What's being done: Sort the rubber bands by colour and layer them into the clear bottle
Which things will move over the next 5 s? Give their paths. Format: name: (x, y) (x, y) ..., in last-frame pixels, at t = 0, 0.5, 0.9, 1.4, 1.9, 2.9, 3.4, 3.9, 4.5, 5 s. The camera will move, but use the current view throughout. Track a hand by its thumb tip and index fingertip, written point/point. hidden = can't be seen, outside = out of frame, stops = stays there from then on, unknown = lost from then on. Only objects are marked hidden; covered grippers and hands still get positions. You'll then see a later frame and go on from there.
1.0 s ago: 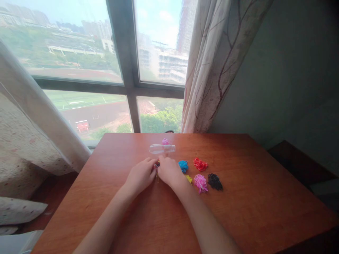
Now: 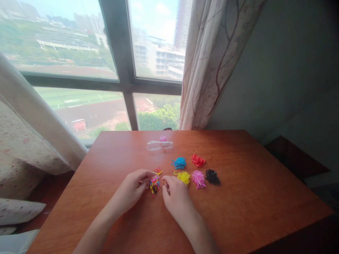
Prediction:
yellow rubber band: hidden hidden hidden hidden (157, 188) (164, 190) (185, 180) hidden hidden hidden
black rubber band: hidden hidden hidden hidden hidden hidden hidden (161, 181) (194, 185) (218, 179)
left hand: (149, 181)/(156, 180) (149, 180)/(155, 179) (142, 179)/(151, 174) (148, 177)/(149, 178) (154, 189)/(155, 188) (155, 185)/(159, 187) (154, 185)/(158, 188) (156, 189)/(161, 193) (156, 187)/(159, 192) (153, 182)/(155, 184)
right hand: (167, 186)/(161, 182) (165, 195)/(160, 190) (163, 199)/(158, 193) (157, 194)/(155, 194) (163, 192)/(160, 195) (171, 193)/(168, 198) (188, 181)/(185, 183) (167, 188)/(162, 185) (197, 187)/(194, 189) (222, 179)/(220, 180)

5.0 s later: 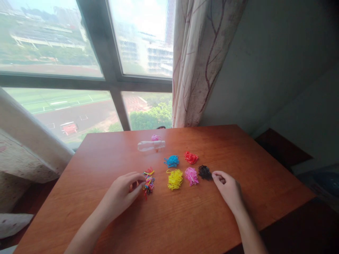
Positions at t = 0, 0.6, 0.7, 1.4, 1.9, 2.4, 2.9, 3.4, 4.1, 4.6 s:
blue rubber band: hidden hidden hidden (148, 179) (167, 160) hidden hidden hidden hidden hidden
black rubber band: hidden hidden hidden hidden hidden hidden (152, 192) (151, 191) (209, 179) (210, 177)
left hand: (144, 183)/(147, 186) (141, 183)/(143, 187) (141, 185)/(143, 189) (143, 184)/(146, 184) (164, 161)/(165, 163) (156, 163)/(157, 165) (138, 180)/(138, 183) stops
right hand: (214, 175)/(213, 176) (206, 176)/(203, 177) (195, 181)/(191, 183) (157, 199)/(153, 201) (158, 204)/(154, 206) (159, 203)/(154, 206) (158, 198)/(154, 199) (155, 195)/(152, 197) (211, 183)/(211, 185) (214, 179)/(213, 180)

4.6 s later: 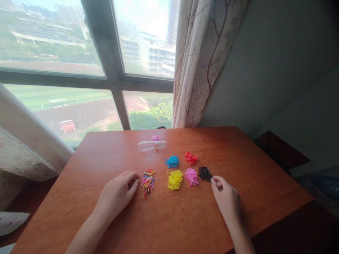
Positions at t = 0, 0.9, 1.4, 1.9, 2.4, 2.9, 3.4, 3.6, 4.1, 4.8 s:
red rubber band: hidden (147, 195) (148, 193) (153, 191) (173, 182) (193, 160) hidden hidden hidden hidden
left hand: (139, 181)/(140, 183) (138, 183)/(140, 184) (139, 183)/(142, 183) (146, 194)/(153, 194) (145, 188)/(148, 191) (143, 186)/(147, 189) (143, 186)/(148, 186) (143, 185)/(148, 185) (145, 185)/(148, 186) (148, 189)/(153, 192)
right hand: (213, 181)/(212, 181) (151, 204)/(149, 205) (155, 199)/(152, 202) (159, 194)/(156, 198) (177, 182)/(175, 186) (196, 161)/(195, 163) (186, 173)/(183, 176) (171, 194)/(167, 199) (165, 206)/(160, 210) (161, 194)/(157, 188)

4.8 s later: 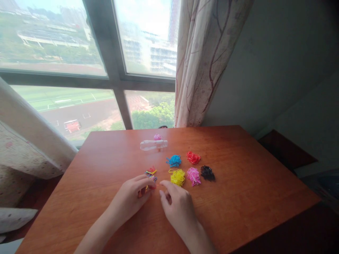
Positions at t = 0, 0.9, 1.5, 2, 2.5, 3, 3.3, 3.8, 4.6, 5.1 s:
red rubber band: (158, 185) (195, 158) hidden hidden hidden hidden hidden hidden hidden hidden
blue rubber band: hidden hidden hidden hidden hidden hidden hidden hidden (156, 179) (177, 158)
left hand: (150, 187)/(155, 191) (146, 184)/(151, 184) (141, 182)/(145, 182) (140, 182)/(142, 183) (140, 182)/(142, 184) (140, 182)/(142, 184) (140, 182)/(142, 184) (141, 183)/(143, 185) stops
right hand: (164, 193)/(159, 187) (199, 160)/(197, 160) (179, 175)/(176, 175) (202, 162)/(200, 166) (201, 163)/(198, 166) (199, 159)/(198, 162) (198, 158)/(197, 160) (183, 169)/(183, 172) (160, 179)/(160, 182) (179, 159)/(180, 160)

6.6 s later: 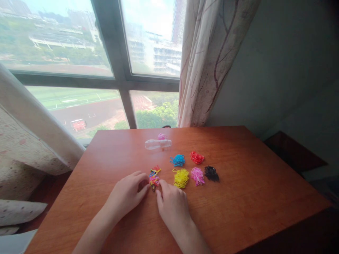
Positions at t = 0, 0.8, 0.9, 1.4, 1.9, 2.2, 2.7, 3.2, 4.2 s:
blue rubber band: (152, 174) (151, 176) (150, 178) (178, 166) hidden hidden hidden hidden hidden
black rubber band: (154, 188) (154, 188) (154, 188) (154, 188) (154, 188) (154, 188) (158, 191) (157, 195) (161, 185)
left hand: (147, 184)/(148, 189) (145, 181)/(147, 183) (149, 181)/(150, 182) (174, 175)/(175, 177) (157, 172)/(158, 174) (148, 175)/(150, 177) (148, 176)/(151, 177) (148, 176)/(150, 178) (155, 185)/(160, 186)
right hand: (161, 192)/(159, 187) (161, 192)/(158, 183) (162, 194)/(159, 185) (168, 206)/(160, 199) (165, 204)/(161, 202) (157, 197)/(158, 193) (164, 195)/(159, 194) (165, 198)/(162, 201) (168, 187)/(165, 189)

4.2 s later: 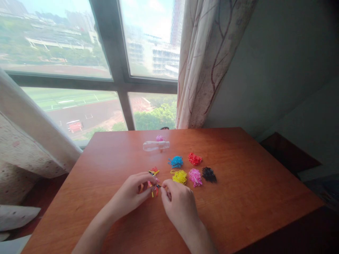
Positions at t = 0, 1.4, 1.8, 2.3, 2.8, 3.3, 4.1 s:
black rubber band: (159, 186) (214, 176) hidden hidden hidden hidden hidden
black rubber band: hidden hidden (155, 177) (165, 182) (175, 194) (205, 181) (214, 177)
left hand: (153, 187)/(159, 188) (152, 181)/(155, 182) (152, 181)/(155, 182) (162, 184)/(165, 186) (170, 194)/(177, 196) (164, 192)/(168, 196) (153, 180)/(156, 181)
right hand: (166, 189)/(163, 191) (219, 178)/(216, 179) (209, 179)/(207, 181) (183, 189)/(179, 185) (182, 198)/(176, 193) (208, 185)/(205, 183) (219, 180)/(217, 177)

